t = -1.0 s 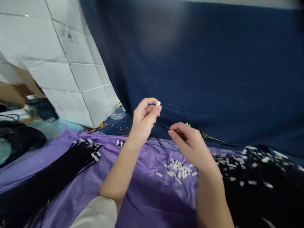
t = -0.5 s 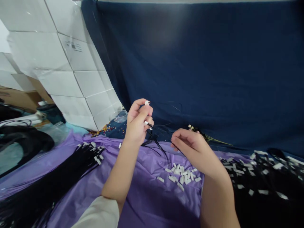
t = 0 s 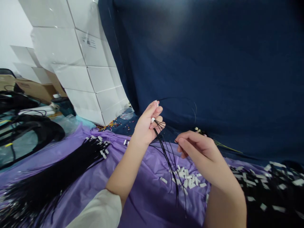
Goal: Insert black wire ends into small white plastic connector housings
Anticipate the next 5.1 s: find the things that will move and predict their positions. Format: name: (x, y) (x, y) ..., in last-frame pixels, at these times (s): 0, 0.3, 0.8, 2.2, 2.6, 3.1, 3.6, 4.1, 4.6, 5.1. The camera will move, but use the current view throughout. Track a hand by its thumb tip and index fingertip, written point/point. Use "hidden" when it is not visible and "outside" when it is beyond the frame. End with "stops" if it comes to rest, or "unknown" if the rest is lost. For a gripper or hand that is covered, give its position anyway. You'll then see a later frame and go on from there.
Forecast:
black wire bundle with white connector: (165, 149) (167, 150) (163, 153) (173, 151) (174, 144) (171, 146) (184, 150) (173, 151) (173, 137) (146, 110)
small white connector housing: (157, 103) (159, 105) (163, 108) (161, 111) (158, 110) (162, 109) (172, 108) (173, 110) (162, 103) (134, 103)
left hand: (158, 102)/(159, 105) (159, 104)/(160, 108) (162, 107)/(162, 110) (162, 110)/(160, 114) (158, 108)/(158, 112) (165, 111)/(163, 110) (178, 115)/(173, 107) (177, 115)/(175, 111) (168, 108)/(162, 103) (139, 105)/(134, 101)
right hand: (180, 139)/(176, 146) (170, 139)/(168, 141) (180, 133)/(177, 136) (248, 130)/(257, 129) (194, 136)/(190, 135) (186, 129)/(182, 134) (201, 128)/(194, 131) (197, 131)/(190, 133) (176, 132)/(188, 115) (168, 135)/(174, 121)

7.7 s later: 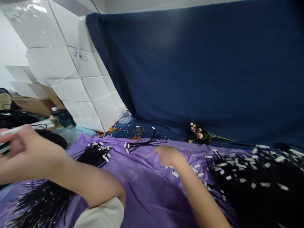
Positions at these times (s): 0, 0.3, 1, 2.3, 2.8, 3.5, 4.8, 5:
black wire bundle with white connector: hidden (51, 135) (61, 124) (37, 137) (122, 118) (165, 144) (199, 126) (199, 126)
small white connector housing: hidden hidden hidden hidden (159, 155) (168, 146) (202, 115) (201, 115)
right hand: (157, 162)/(157, 156) (165, 158)/(159, 153) (172, 159)/(159, 152) (174, 158)/(159, 150) (163, 152)/(153, 150) (170, 146)/(171, 140) (200, 116)/(207, 115) (200, 116)/(205, 115)

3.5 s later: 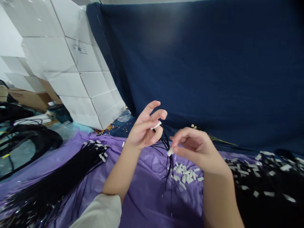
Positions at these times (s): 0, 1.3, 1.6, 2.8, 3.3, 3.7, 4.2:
black wire bundle with white connector: (167, 149) (204, 130) (204, 130) (190, 156) (188, 159) (159, 147) (163, 148)
small white connector housing: (171, 151) (208, 118) (208, 119) (174, 136) (168, 133) (171, 123) (170, 121)
left hand: (159, 123)/(159, 104) (170, 118)/(172, 121) (169, 118)/(172, 120) (162, 124)/(163, 119) (155, 127)/(160, 121) (163, 126)/(165, 124) (172, 124)/(170, 125)
right hand: (172, 151)/(174, 145) (206, 119)/(213, 119) (207, 120)/(212, 119) (179, 133)/(185, 133) (172, 132)/(177, 132) (172, 125)/(175, 123) (169, 125)/(170, 128)

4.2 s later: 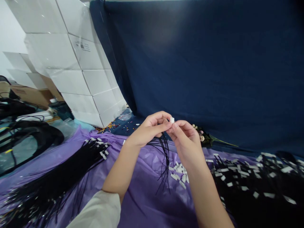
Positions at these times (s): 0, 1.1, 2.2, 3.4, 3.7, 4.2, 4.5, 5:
black wire bundle with white connector: (165, 147) (156, 145) (136, 131) (148, 140) (152, 142) (157, 142) (160, 143) (163, 142)
small white connector housing: (172, 120) (155, 111) (124, 100) (143, 102) (150, 104) (159, 109) (167, 113) (167, 113)
left hand: (174, 123)/(172, 124) (158, 111)/(154, 111) (127, 100)/(122, 101) (147, 103)/(142, 104) (153, 105)/(149, 107) (162, 110)/(159, 111) (170, 115)/(167, 115) (170, 113)/(166, 115)
right hand: (172, 124)/(172, 127) (151, 150)/(155, 153) (161, 154)/(169, 163) (156, 149)/(156, 161) (165, 143)/(162, 151) (163, 145)/(163, 144) (162, 132)/(160, 135) (166, 130)/(164, 135)

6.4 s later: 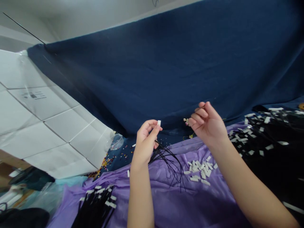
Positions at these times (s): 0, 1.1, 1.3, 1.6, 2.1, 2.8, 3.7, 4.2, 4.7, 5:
black wire bundle with white connector: (169, 157) (172, 164) (172, 164) (173, 165) (173, 166) (173, 167) (172, 162) (172, 160) stops
small white connector housing: (159, 124) (166, 131) (166, 131) (168, 134) (168, 134) (168, 137) (165, 131) (156, 126) (158, 126) (159, 126)
left hand: (161, 124)/(159, 124) (167, 128)/(166, 129) (168, 128)/(166, 129) (170, 130)/(169, 131) (171, 131)/(169, 133) (172, 135)/(167, 137) (168, 128)/(165, 132) (160, 124)/(156, 128) (162, 125)/(158, 128) (163, 126)/(159, 128)
right hand: (205, 100)/(201, 106) (181, 127)/(184, 130) (182, 127)/(185, 130) (182, 128)/(183, 132) (181, 131)/(182, 133) (180, 135)/(179, 135) (179, 129)/(177, 126) (168, 148)/(168, 149) (169, 147)/(170, 149) (171, 144)/(169, 149)

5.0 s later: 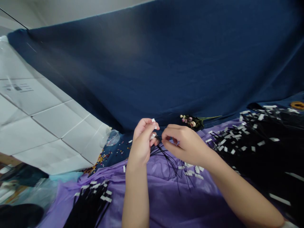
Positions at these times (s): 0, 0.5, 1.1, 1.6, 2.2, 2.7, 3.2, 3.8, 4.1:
black wire bundle with white connector: (167, 156) (166, 154) (158, 152) (164, 153) (165, 155) stops
small white connector housing: (153, 122) (153, 123) (141, 122) (152, 123) (154, 123) (154, 122) (155, 122) (158, 123) (160, 124)
left hand: (158, 122)/(154, 125) (157, 122)/(153, 125) (143, 120)/(142, 124) (155, 122)/(152, 125) (157, 122)/(155, 123) (158, 122)/(156, 123) (159, 123)/(156, 121) (161, 123)/(159, 123) (164, 124)/(163, 125)
right hand: (166, 141)/(164, 145) (165, 136)/(165, 138) (190, 123)/(190, 128) (209, 94)/(205, 102) (174, 124)/(175, 129) (174, 124)/(174, 129) (173, 124)/(175, 131) (173, 122)/(173, 123) (173, 126)/(171, 124)

